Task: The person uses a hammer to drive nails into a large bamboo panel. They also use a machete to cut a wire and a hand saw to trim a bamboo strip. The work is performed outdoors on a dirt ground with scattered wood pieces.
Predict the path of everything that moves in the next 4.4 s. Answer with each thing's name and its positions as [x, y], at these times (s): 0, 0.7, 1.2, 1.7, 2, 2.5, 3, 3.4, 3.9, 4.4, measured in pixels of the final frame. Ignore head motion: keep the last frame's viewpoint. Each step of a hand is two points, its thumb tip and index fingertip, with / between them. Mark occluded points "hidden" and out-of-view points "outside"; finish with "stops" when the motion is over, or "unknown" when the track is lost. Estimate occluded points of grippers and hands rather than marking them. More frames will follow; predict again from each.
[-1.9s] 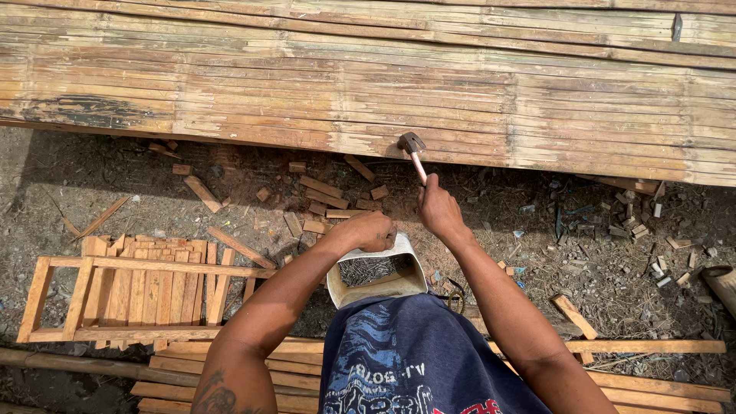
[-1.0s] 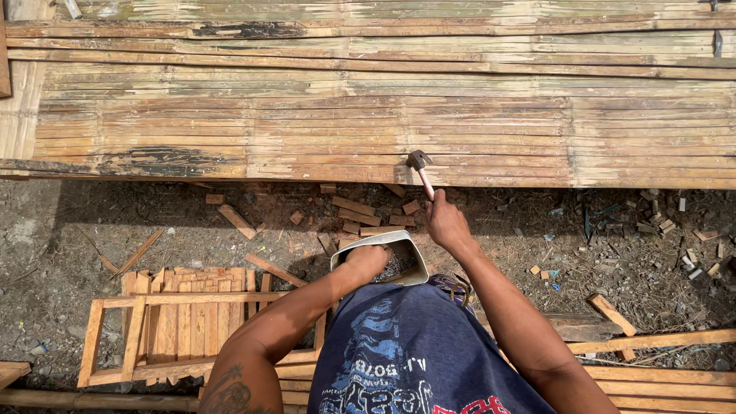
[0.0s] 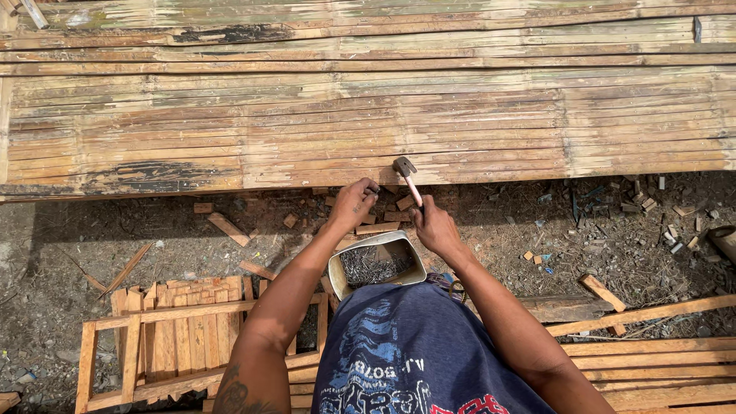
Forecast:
claw hammer with black taped grip: [414, 191] [402, 194] [399, 206] [400, 208] [397, 207] [397, 205] [409, 218] [391, 191] [391, 199] [363, 198]
small steel nail: [374, 190] [362, 175] [367, 181] [366, 177] [365, 175] [365, 176] hidden hidden hidden hidden
left hand: [375, 196]/[375, 188] [358, 178]/[363, 171] [362, 183]/[366, 178] [363, 180]/[366, 176] [363, 182]/[367, 173] [358, 181]/[367, 172] [349, 177]/[357, 161] [348, 179]/[357, 160] [350, 172]/[349, 152] [355, 288]/[355, 286]
right hand: [415, 210]/[421, 209] [408, 210]/[413, 207] [406, 221]/[412, 227] [405, 222]/[410, 223] [402, 219]/[409, 220] [407, 226]/[414, 227] [403, 217]/[401, 201] [402, 213]/[407, 222] [398, 210]/[407, 217] [372, 213]/[382, 214]

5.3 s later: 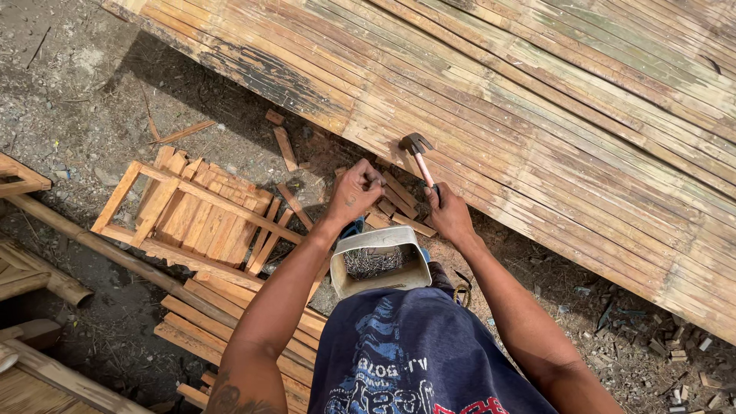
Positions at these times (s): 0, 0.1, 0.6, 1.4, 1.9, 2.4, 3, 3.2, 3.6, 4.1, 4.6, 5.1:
claw hammer with black taped grip: [424, 170] [417, 163] [390, 148] [384, 147] [408, 178] [390, 178] [395, 167] [394, 182] [398, 155] [397, 158] [409, 113] [391, 95]
small steel nail: [373, 182] [342, 151] [322, 128] [324, 137] [360, 142] [366, 138] hidden hidden hidden hidden hidden hidden
left hand: [379, 183]/[375, 182] [347, 157]/[343, 146] [331, 118]/[326, 118] [331, 134]/[328, 135] [361, 145]/[359, 138] [368, 143]/[370, 135] [359, 146]/[362, 119] [359, 149]/[363, 121] [357, 152]/[366, 106] [354, 147]/[363, 97] [362, 150]/[360, 99] outside/[225, 4]
right hand: [425, 190]/[432, 195] [413, 184]/[424, 185] [381, 165]/[395, 147] [379, 154]/[387, 141] [401, 188]/[404, 189] [391, 195]/[396, 198] [394, 195]/[399, 200] [390, 185]/[396, 170] [398, 182]/[402, 190] [398, 178]/[403, 186] [412, 128]/[418, 112] outside

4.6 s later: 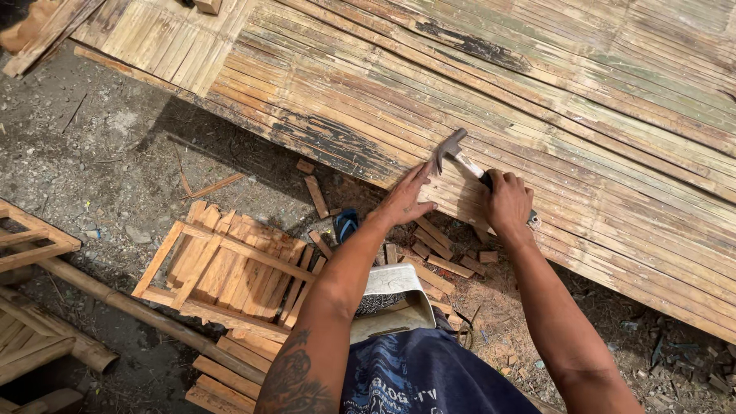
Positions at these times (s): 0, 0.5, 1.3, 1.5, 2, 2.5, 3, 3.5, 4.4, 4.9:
claw hammer with black taped grip: [476, 171] [459, 154] stops
left hand: [433, 210]/[431, 161] [292, 77]/[294, 81] outside outside outside outside outside outside outside outside
right hand: [485, 187]/[490, 172] [282, 56]/[284, 48] outside outside outside outside [428, 50]/[439, 29] [666, 377]/[627, 369] outside outside

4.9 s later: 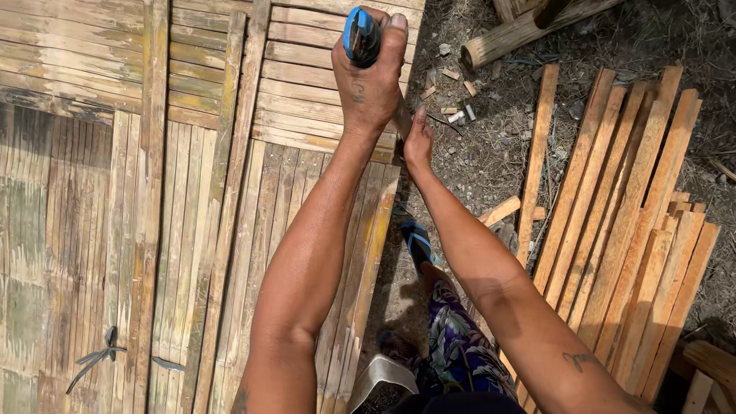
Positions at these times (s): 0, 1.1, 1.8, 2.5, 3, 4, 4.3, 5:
machete with blue handle: [389, 92] [336, 407] outside outside outside outside outside outside
long thin bamboo strip: [362, 310] [372, 278] [363, 355] outside outside outside outside outside
left hand: [403, 25]/[398, 44] [357, 391]/[344, 391] outside outside outside outside outside outside
right hand: [422, 115]/[410, 125] [374, 305]/[363, 312] [347, 347]/[339, 342] outside outside outside outside outside

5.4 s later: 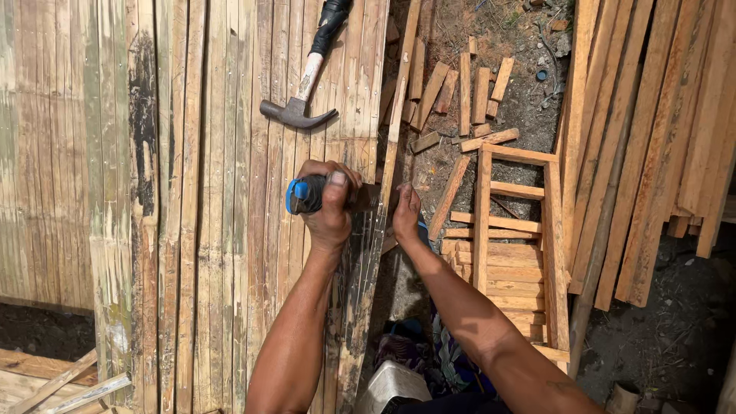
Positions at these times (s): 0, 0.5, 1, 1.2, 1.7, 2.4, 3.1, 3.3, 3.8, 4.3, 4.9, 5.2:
machete with blue handle: [351, 195] [352, 84] [359, 306] [355, 307] [319, 310] [305, 351] outside outside [302, 413] [387, 6] outside [370, 52]
long thin bamboo strip: [393, 138] [392, 131] [411, 189] [436, 223] [440, 223] [407, 217] [379, 314] hidden hidden hidden hidden hidden
left hand: [342, 177]/[340, 175] [350, 42]/[345, 45] [365, 306]/[360, 305] [353, 320]/[351, 318] [266, 322]/[268, 314] [266, 360]/[264, 347] outside outside outside/[279, 405] outside outside outside
right hand: [409, 186]/[397, 191] [412, 83]/[394, 104] [394, 265]/[385, 268] [405, 261]/[391, 272] [451, 235]/[425, 229] [388, 255]/[390, 254] [369, 210]/[364, 210] [377, 233]/[372, 236] [418, 250]/[396, 238] [426, 25]/[409, 55] outside [420, 45]/[401, 71]

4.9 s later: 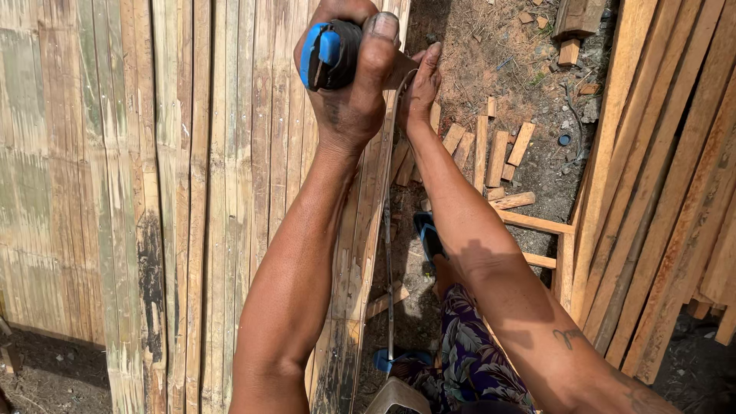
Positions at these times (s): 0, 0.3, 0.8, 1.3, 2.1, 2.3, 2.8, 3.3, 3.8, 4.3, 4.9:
claw hammer with black taped grip: [313, 235] [313, 235] [313, 235] [313, 235] [313, 235] [313, 235] [313, 235] [325, 226] [346, 295] [431, 359] [438, 377]
machete with blue handle: [377, 64] [363, 240] [355, 246] [355, 269] [349, 350] [351, 358] outside [220, 353] [212, 371] stops
left hand: [384, 43]/[377, 40] [343, 260]/[339, 254] [328, 333]/[324, 320] [326, 361]/[323, 349] outside outside outside outside/[218, 397] outside outside outside
right hand: [438, 55]/[415, 69] [423, 178]/[405, 190] [414, 197]/[400, 203] [417, 213]/[401, 221] [412, 271]/[396, 277] [409, 285]/[396, 287] [408, 354]/[405, 351] [317, 275]/[292, 263] [336, 355]/[346, 332] outside/[434, 409] outside

